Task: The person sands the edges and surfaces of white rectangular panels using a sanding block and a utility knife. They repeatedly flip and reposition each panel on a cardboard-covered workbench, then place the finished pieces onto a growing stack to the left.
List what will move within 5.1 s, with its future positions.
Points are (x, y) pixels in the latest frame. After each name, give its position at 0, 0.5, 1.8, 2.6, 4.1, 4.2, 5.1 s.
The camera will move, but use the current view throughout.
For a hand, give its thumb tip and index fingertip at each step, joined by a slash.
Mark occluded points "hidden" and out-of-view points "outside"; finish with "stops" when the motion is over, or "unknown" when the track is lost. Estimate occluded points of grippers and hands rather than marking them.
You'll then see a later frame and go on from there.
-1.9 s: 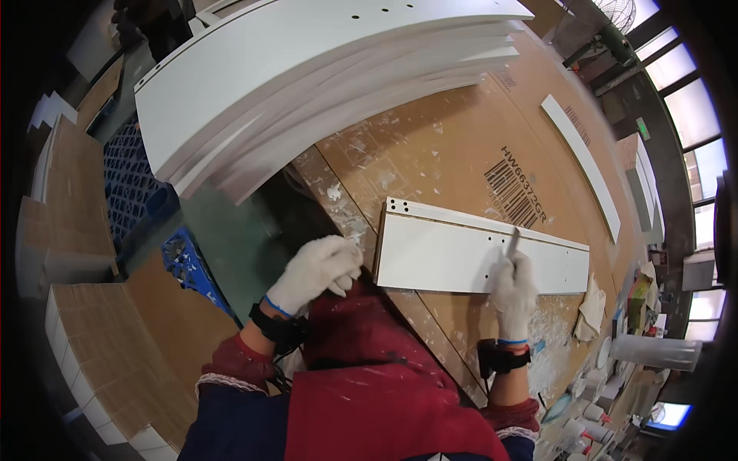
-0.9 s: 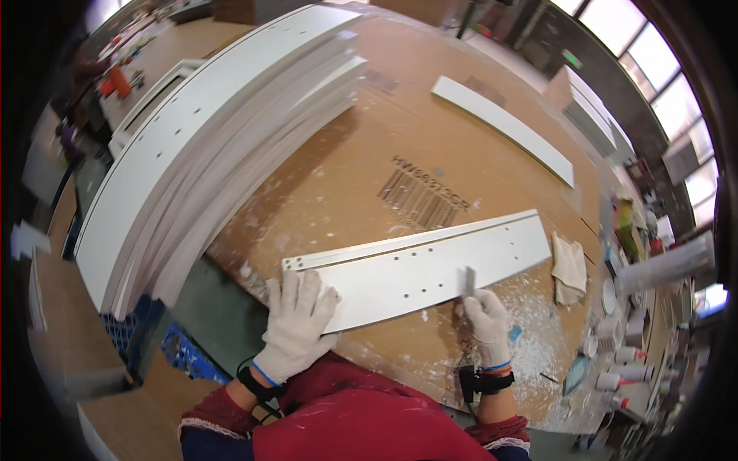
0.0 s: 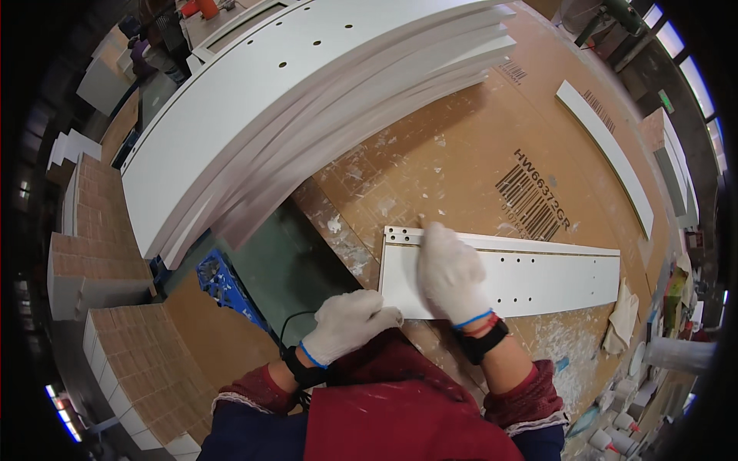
metal utility knife blade: (423, 224) (519, 237) (499, 317) (476, 340) (574, 271) (582, 269) (610, 268)
white grooved panel with holes: (507, 278) (501, 280) (528, 274) (534, 291) (487, 281) (488, 280) (492, 274)
left hand: (401, 318)/(378, 315) (401, 318)/(396, 288) (429, 335)/(463, 280) (429, 346)/(459, 310) (348, 316)/(347, 306) (347, 314)/(347, 304) (329, 292)/(327, 290)
right hand: (430, 250)/(431, 247) (518, 257)/(511, 262) (503, 329)/(493, 328) (483, 355)/(475, 355) (567, 287)/(570, 287) (581, 282)/(584, 283) (605, 280)/(605, 282)

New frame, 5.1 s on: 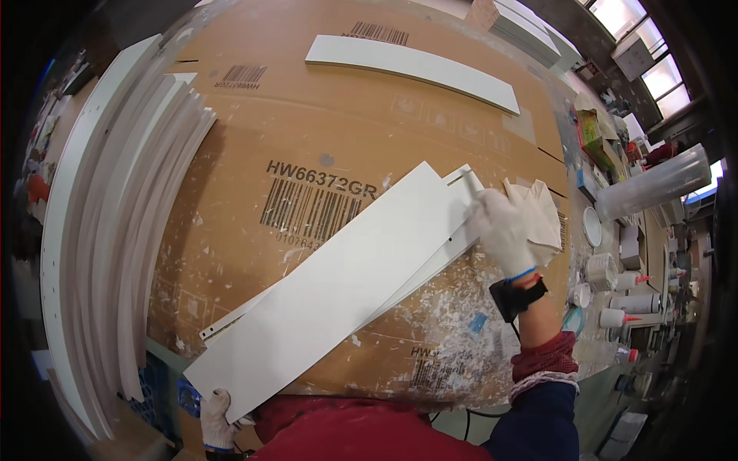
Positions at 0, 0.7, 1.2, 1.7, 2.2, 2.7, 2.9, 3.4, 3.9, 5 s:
metal utility knife blade: (470, 187) (431, 170) (412, 173) (388, 190) (359, 289) (448, 226) (509, 192) (511, 187) (512, 194) (269, 377)
white grooved panel with holes: (338, 286) (340, 291) (339, 286) (343, 296) (347, 294) (347, 297) (341, 300) (328, 312) (329, 308) (310, 333)
left hand: (223, 389)/(224, 385) (220, 396)/(226, 392) (229, 395)/(229, 389) (235, 396)/(235, 391) (226, 390)/(232, 382) (228, 389)/(235, 387) (233, 387)/(238, 385) (234, 384)/(241, 380) (232, 380)/(242, 383) (220, 382)/(260, 387)
right hand: (472, 204)/(475, 204) (435, 188)/(443, 184) (421, 199)/(420, 191) (406, 210)/(400, 198) (385, 299)/(380, 288) (458, 244)/(463, 239) (504, 210)/(507, 207) (508, 205)/(515, 202) (517, 211)/(524, 213) (290, 392)/(279, 379)

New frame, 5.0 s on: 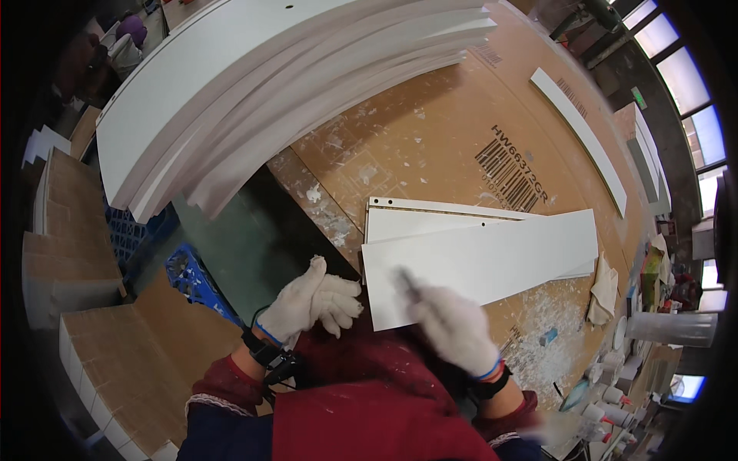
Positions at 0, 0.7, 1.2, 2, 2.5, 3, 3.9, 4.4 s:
metal utility knife blade: (407, 284) (337, 254) (322, 278) (568, 224) (356, 244) (534, 243) (386, 305) (531, 276)
left hand: (323, 261)/(353, 293) (393, 333)/(389, 339) (389, 334)/(387, 337) (392, 335)/(394, 332) (386, 337)/(386, 338) (331, 270)/(336, 280) (369, 262)/(360, 272) (356, 291)/(351, 308)
right hand: (421, 308)/(418, 290) (358, 282)/(356, 267) (356, 301)/(352, 284) (565, 236)/(566, 232) (372, 278)/(371, 261) (531, 260)/(533, 254) (403, 332)/(404, 321) (522, 296)/(524, 286)

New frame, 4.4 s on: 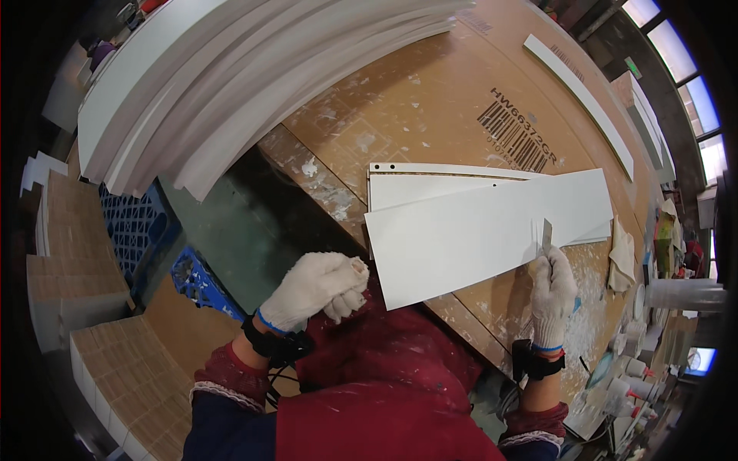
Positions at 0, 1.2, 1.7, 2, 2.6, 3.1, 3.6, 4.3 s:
metal utility knife blade: (547, 237) (546, 202) (319, 295) (467, 249) (427, 216) (609, 200) (613, 210) (574, 222)
white grooved panel with holes: (502, 228) (510, 237) (509, 237) (518, 229) (524, 224) (518, 225) (514, 228) (493, 199)
left hand: (361, 268)/(357, 289) (416, 330)/(414, 337) (386, 346)/(386, 334) (385, 326)/(408, 301) (384, 319)/(408, 300) (351, 317)/(376, 300) (342, 322)/(369, 305) (337, 286)/(346, 292)
right hand: (539, 260)/(540, 249) (547, 224)/(546, 215) (358, 316)/(350, 299) (477, 272)/(475, 265) (455, 238)/(450, 232) (610, 214)/(609, 214) (616, 220)/(615, 227) (576, 241)/(575, 234)

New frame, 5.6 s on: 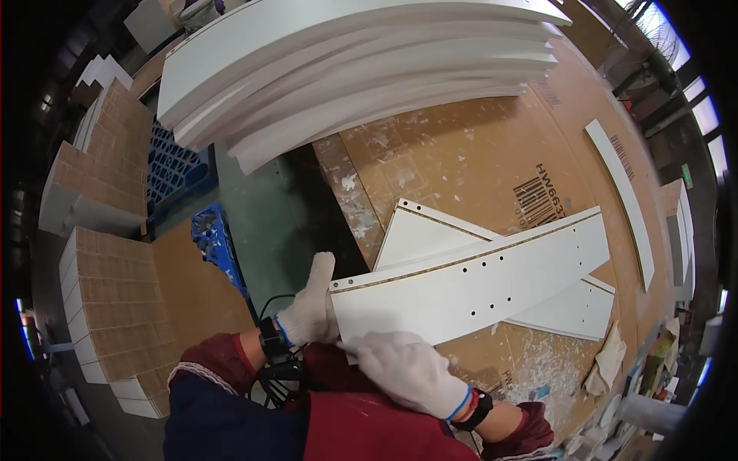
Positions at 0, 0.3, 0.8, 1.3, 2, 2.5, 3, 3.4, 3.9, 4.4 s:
metal utility knife blade: (344, 346) (483, 278) (316, 299) (406, 320) (538, 334) (561, 348) (549, 351) (542, 340) (531, 339) (549, 356)
white grooved panel with holes: (489, 284) (483, 286) (492, 283) (499, 288) (497, 275) (494, 47) outside outside outside (375, 6)
left hand: (325, 254)/(384, 282) (369, 338)/(396, 331) (372, 362)/(382, 362) (381, 360)/(392, 370) (367, 348)/(399, 335) (132, 235)/(217, 219) (136, 97)/(154, 86) (151, 81)/(179, 67) (120, 80)/(112, 113) (520, 52)/outside
right hand: (379, 355)/(377, 343) (479, 307)/(481, 299) (347, 319)/(342, 302) (361, 308)/(361, 290) (524, 363)/(522, 355) (552, 370)/(550, 364) (542, 370)/(542, 359) (536, 361)/(535, 351) (527, 356)/(524, 347) (540, 372)/(537, 365)

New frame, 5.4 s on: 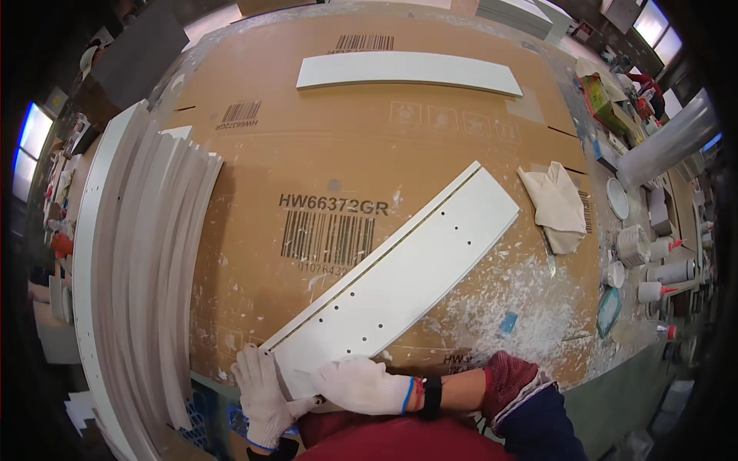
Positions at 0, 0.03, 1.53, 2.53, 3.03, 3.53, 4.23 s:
metal utility knife blade: (304, 373) (302, 371) (472, 206) (362, 368) (381, 323) (394, 325) (405, 322)
white grooved panel with holes: (386, 282) (387, 283) (394, 293) (388, 299) stops
left hand: (315, 402)/(264, 357) (315, 400)/(264, 356) (322, 406)/(278, 356) (329, 400)/(284, 358) (328, 400)/(282, 358) stops
right hand: (337, 386)/(334, 378) (335, 386)/(332, 378) (480, 223)/(484, 219) (397, 377)/(386, 373) (411, 320)/(393, 315) (420, 322)/(400, 316) (428, 321)/(409, 317)

